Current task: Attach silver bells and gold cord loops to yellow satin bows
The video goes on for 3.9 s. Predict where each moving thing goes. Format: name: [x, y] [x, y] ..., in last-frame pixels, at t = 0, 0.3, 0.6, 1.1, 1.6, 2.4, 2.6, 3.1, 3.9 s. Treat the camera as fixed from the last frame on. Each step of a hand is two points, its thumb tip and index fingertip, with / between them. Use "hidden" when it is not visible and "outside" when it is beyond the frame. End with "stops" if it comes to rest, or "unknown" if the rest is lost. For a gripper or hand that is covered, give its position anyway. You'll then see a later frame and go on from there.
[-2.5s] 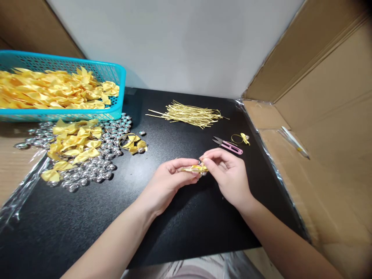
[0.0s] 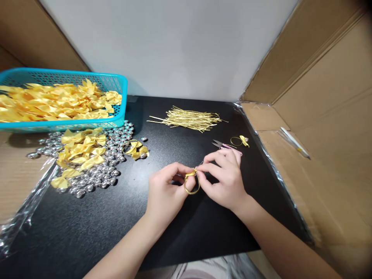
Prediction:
left hand: [194, 176]/[195, 177] [195, 175]/[193, 175] [196, 177]/[192, 176] [199, 178]/[192, 180] [196, 178]/[191, 179] [200, 181]/[191, 182] [198, 184]/[192, 183] [198, 182]/[190, 182] [200, 182]/[193, 181]
right hand: [201, 169]/[199, 173] [205, 164]/[204, 170] [209, 164]/[209, 168] [201, 170]/[199, 173] [204, 165]/[203, 170] [201, 176]/[197, 176] [204, 172]/[201, 176] [204, 173]/[204, 177] [203, 173]/[200, 177]

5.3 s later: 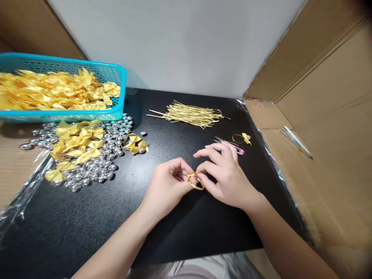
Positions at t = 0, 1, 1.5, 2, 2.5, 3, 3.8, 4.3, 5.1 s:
yellow satin bow with silver bell and gold cord loop: [195, 180] [189, 175] [193, 176] [195, 179] [197, 179] [197, 178] [197, 174] stops
left hand: [199, 181]/[192, 180] [200, 172]/[189, 173] [200, 175]/[189, 173] [203, 181]/[192, 176] [201, 180]/[191, 177] [201, 179]/[191, 176] [195, 174]/[193, 175] [197, 173]/[200, 171] [197, 175]/[205, 168]
right hand: [200, 172]/[200, 177] [200, 168]/[200, 169] [202, 169]/[198, 166] [202, 173]/[201, 177] [206, 168]/[205, 172] [205, 169]/[206, 174] [209, 162]/[209, 167] stops

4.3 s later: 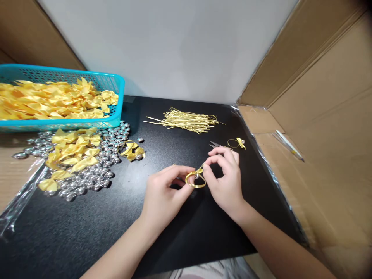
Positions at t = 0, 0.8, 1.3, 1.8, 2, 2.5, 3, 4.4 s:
left hand: [193, 178]/[196, 176] [193, 180]/[201, 173] [191, 181]/[200, 172] [194, 180]/[201, 173] [193, 180]/[201, 174] [192, 181]/[200, 173] [196, 179]/[201, 176] [191, 178]/[191, 184]

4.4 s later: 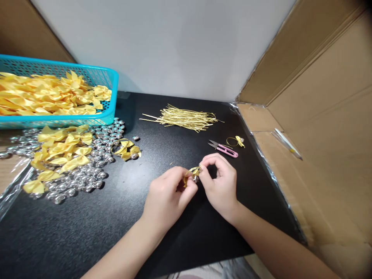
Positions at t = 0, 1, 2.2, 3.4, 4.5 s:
left hand: [188, 178]/[189, 185] [191, 179]/[191, 185] [191, 179]/[190, 184] [192, 181]/[192, 177] [192, 175]/[192, 179]
right hand: [203, 168]/[203, 173] [196, 167]/[198, 169] [199, 170]/[205, 166] [198, 165]/[214, 167] [202, 164]/[214, 167]

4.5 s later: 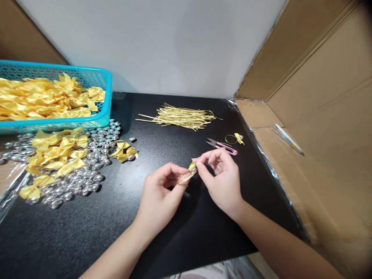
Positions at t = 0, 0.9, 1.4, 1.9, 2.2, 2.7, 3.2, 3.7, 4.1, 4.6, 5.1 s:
left hand: [190, 176]/[190, 179] [188, 176]/[193, 174] [185, 175]/[189, 178] [185, 176]/[190, 177] [187, 176]/[190, 175] [187, 174]/[188, 180] [186, 170]/[184, 176] stops
right hand: [199, 163]/[212, 167] [201, 167]/[215, 176] [201, 165]/[215, 167] [202, 166]/[215, 168] [201, 166]/[213, 170] [201, 168]/[212, 167] [195, 165]/[207, 158] [196, 167]/[206, 158] [196, 169]/[205, 160] [196, 166]/[209, 160] [200, 163]/[210, 164]

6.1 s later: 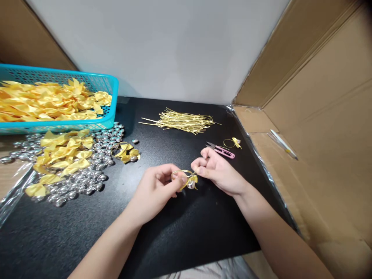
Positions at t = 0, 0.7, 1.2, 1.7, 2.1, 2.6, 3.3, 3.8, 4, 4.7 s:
yellow satin bow with silver bell and gold cord loop: [189, 180] [185, 173] [185, 172] [191, 176] [188, 174] [189, 174] [189, 169] [187, 171] [187, 171] [184, 178]
left hand: [190, 178]/[186, 185] [185, 173]/[183, 177] [189, 174]/[187, 176] [185, 171]/[186, 170] [185, 170]/[185, 171] [188, 173]/[187, 168] [188, 172]/[188, 176] [188, 172]/[179, 171] [189, 174]/[187, 170] [192, 176]/[181, 178]
right hand: [196, 169]/[206, 160] [193, 171]/[193, 171] [191, 171]/[191, 172] [195, 164]/[195, 167] [195, 164]/[197, 169] [194, 167]/[197, 170] [198, 162]/[203, 168] [196, 162]/[202, 169] [196, 163]/[202, 170] [193, 170]/[196, 171]

